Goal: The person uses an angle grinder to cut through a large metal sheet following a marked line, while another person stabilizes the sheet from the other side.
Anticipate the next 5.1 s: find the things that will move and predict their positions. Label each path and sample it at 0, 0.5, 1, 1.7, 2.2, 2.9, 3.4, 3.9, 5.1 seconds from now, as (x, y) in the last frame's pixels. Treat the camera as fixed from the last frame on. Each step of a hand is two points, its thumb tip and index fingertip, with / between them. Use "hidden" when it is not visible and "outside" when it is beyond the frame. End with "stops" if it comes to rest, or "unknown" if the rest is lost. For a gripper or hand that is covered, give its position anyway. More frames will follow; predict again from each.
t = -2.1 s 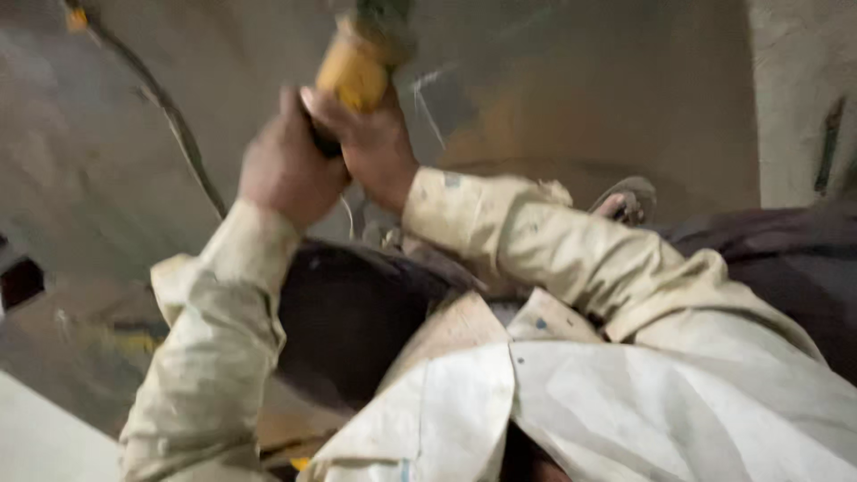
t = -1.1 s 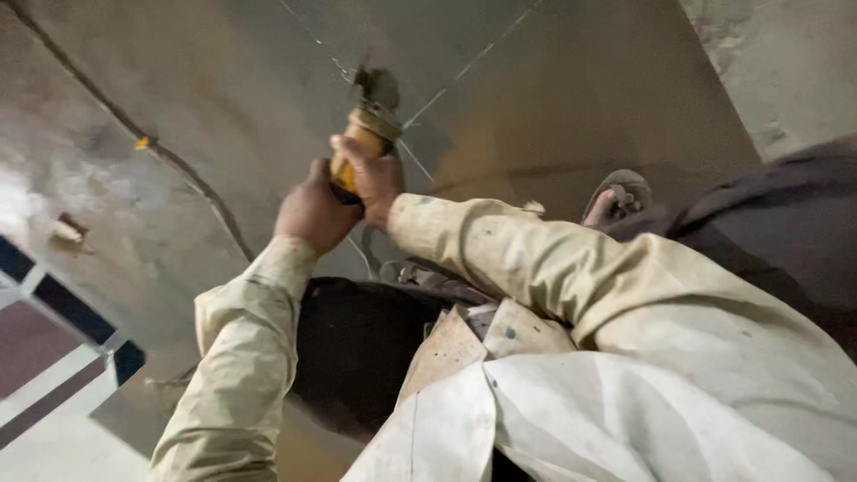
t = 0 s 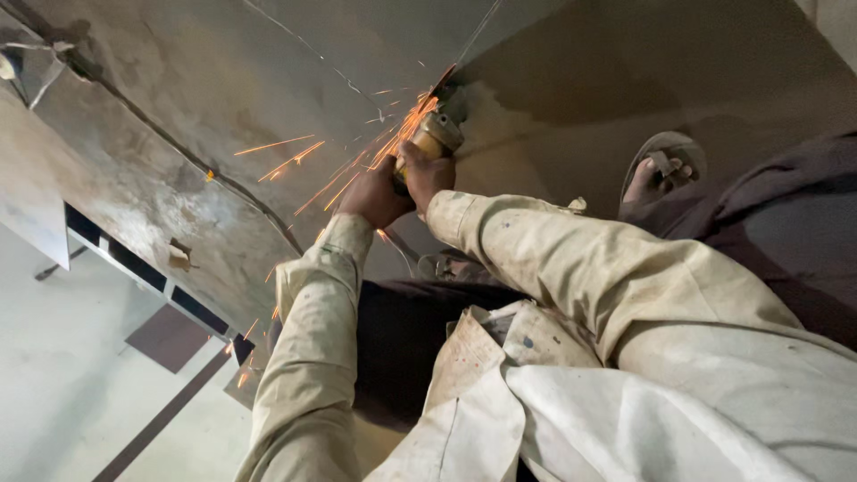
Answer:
right hand: (402, 147)/(415, 168) (402, 139)/(426, 148) (397, 142)/(416, 152) (394, 141)/(418, 152) (391, 142)/(407, 156) (397, 140)/(425, 153) (393, 141)/(408, 155) (393, 139)/(404, 158) (394, 137)/(415, 151)

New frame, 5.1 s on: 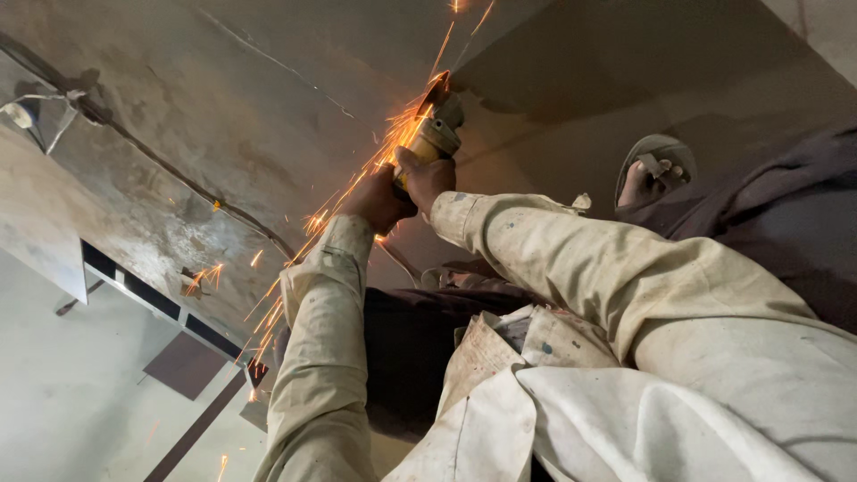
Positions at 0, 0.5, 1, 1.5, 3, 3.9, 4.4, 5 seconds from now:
right hand: (397, 150)/(418, 163) (396, 150)/(416, 165) (395, 151)/(419, 166) (395, 151)/(413, 163) (399, 146)/(436, 156) (397, 147)/(434, 161) (400, 146)/(429, 155) (399, 145)/(436, 155)

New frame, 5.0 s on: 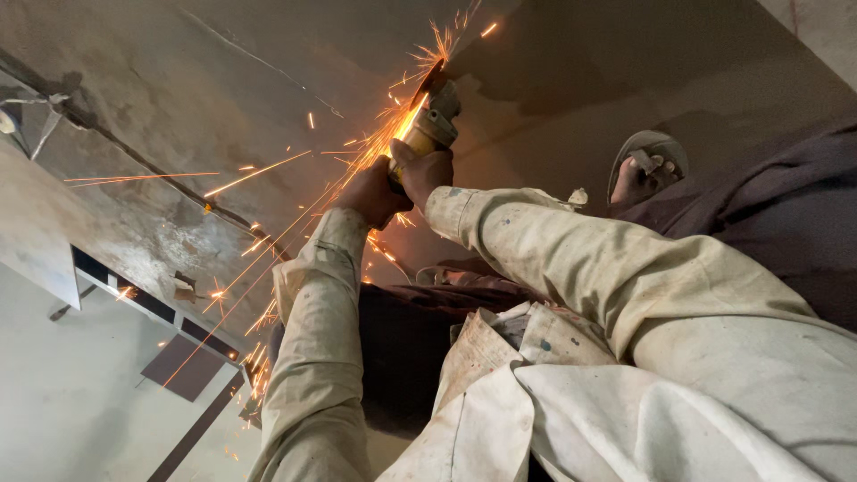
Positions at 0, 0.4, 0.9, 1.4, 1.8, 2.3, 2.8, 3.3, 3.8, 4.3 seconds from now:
right hand: (392, 142)/(429, 153) (392, 144)/(424, 155) (389, 149)/(411, 159) (390, 145)/(422, 156) (395, 146)/(412, 157) (395, 146)/(401, 159) (391, 152)/(400, 153) (387, 147)/(410, 150) (386, 146)/(418, 155) (386, 146)/(424, 156)

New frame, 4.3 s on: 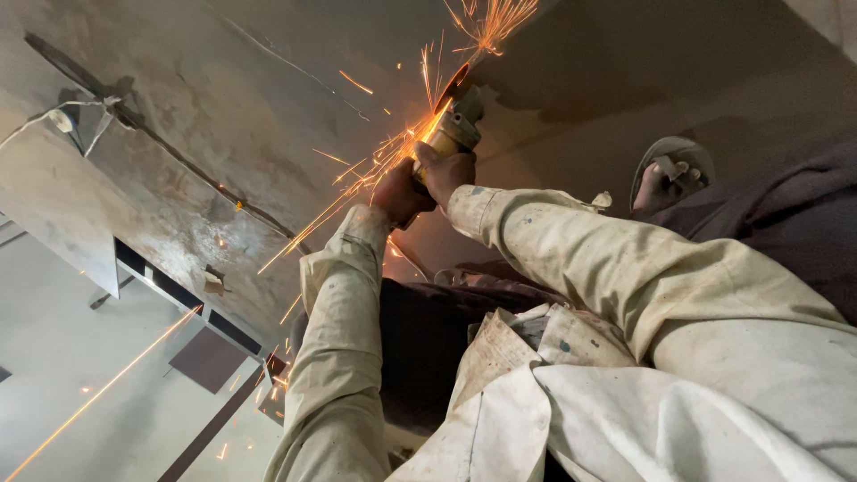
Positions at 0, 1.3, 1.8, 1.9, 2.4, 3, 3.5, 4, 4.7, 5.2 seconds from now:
right hand: (417, 145)/(453, 157) (420, 142)/(444, 150) (418, 145)/(438, 148) (420, 146)/(433, 151) (419, 143)/(439, 145) (414, 145)/(439, 151) stops

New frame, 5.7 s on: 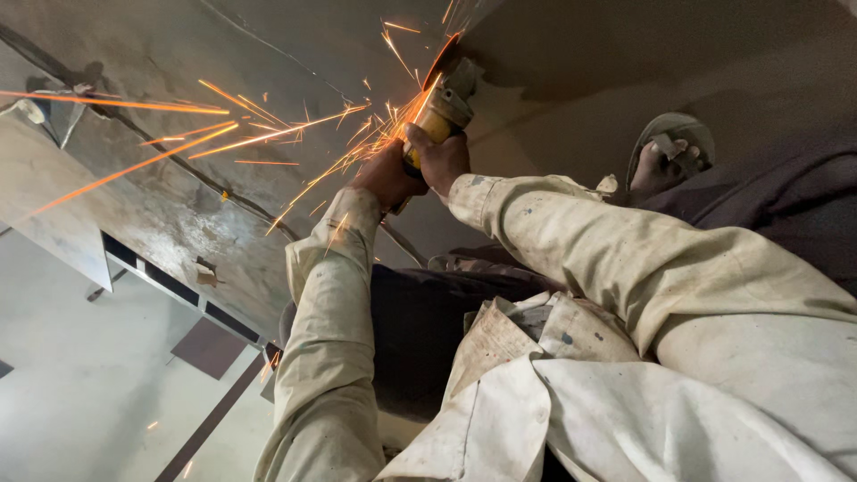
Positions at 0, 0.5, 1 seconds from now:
left hand: (423, 191)/(408, 157) (431, 174)/(414, 146) (431, 180)/(419, 139)
right hand: (408, 128)/(437, 136) (411, 113)/(439, 113) (409, 119)/(439, 121)

